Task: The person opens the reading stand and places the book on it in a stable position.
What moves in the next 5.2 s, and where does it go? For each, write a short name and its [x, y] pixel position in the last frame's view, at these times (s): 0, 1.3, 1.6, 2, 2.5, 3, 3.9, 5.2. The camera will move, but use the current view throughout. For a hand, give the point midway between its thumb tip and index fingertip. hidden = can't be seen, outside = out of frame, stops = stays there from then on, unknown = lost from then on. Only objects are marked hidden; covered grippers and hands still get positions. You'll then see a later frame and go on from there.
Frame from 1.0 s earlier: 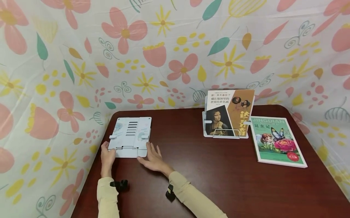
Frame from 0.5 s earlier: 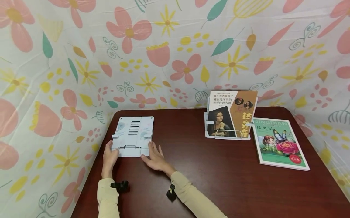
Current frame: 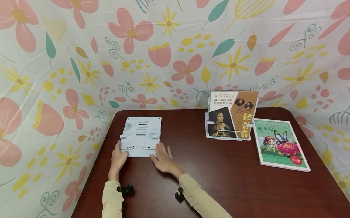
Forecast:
light blue folding book stand: [141, 137] [168, 136] [174, 137] [179, 138] [185, 139] stops
left hand: [128, 146] [161, 150] [169, 152] [174, 153] [180, 153] [171, 139] [172, 131] [170, 131]
right hand: [160, 149] [189, 148] [195, 149] unknown

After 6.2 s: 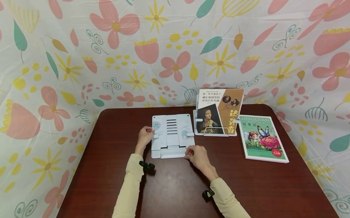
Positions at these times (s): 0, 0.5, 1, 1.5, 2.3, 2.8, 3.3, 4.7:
light blue folding book stand: [173, 136] [173, 136] [173, 136] [172, 133] [171, 136] [172, 138] [172, 143] [168, 147]
left hand: [159, 130] [158, 129] [158, 128] [157, 126] [152, 123] [150, 125] [150, 133] [141, 144]
right hand: [191, 156] [202, 145] [201, 138] [200, 135] [200, 135] [202, 130] [205, 128] [200, 153]

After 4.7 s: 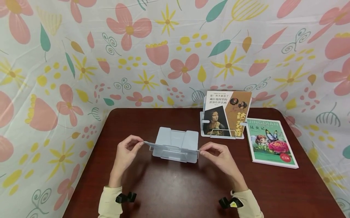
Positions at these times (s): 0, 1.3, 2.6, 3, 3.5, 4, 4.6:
light blue folding book stand: [174, 146] [178, 147] [177, 147] [179, 147] [182, 147] [184, 145] [185, 144]
left hand: [149, 142] [161, 132] [168, 134] [173, 134] [189, 134] [197, 134] [201, 135]
right hand: [207, 153] [183, 163] [200, 154] [200, 154] [201, 154] stops

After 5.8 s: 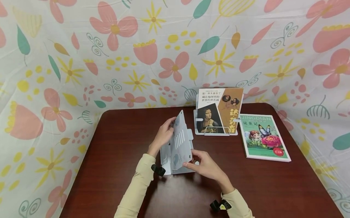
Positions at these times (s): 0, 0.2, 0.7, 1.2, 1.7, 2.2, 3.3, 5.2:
light blue folding book stand: [178, 145] [178, 145] [175, 145] [173, 144] [170, 143] [168, 142] [166, 136] [166, 138]
green book with butterfly cover: [264, 137] [264, 137] [264, 137] [264, 137] [264, 137] [264, 137] [264, 137] [246, 152]
left hand: [180, 122] [179, 122] [172, 123] [165, 124] [159, 126] [154, 129] [149, 135] [231, 148]
right hand: [189, 162] [189, 161] [192, 160] [196, 156] [197, 149] [197, 141] [194, 124] [259, 177]

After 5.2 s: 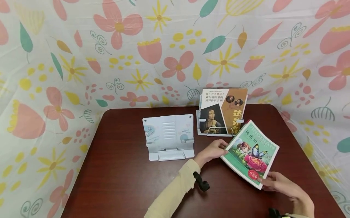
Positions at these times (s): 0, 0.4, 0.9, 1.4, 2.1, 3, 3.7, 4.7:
green book with butterfly cover: [250, 154] [244, 135] [210, 115] [192, 103] [172, 114] [166, 131] [169, 132] hidden
left hand: [235, 149] [221, 132] [186, 115] [169, 111] [157, 125] [156, 140] [154, 150] unknown
right hand: [262, 179] [246, 157] [219, 129] [208, 116] [197, 122] [193, 135] [200, 145] unknown

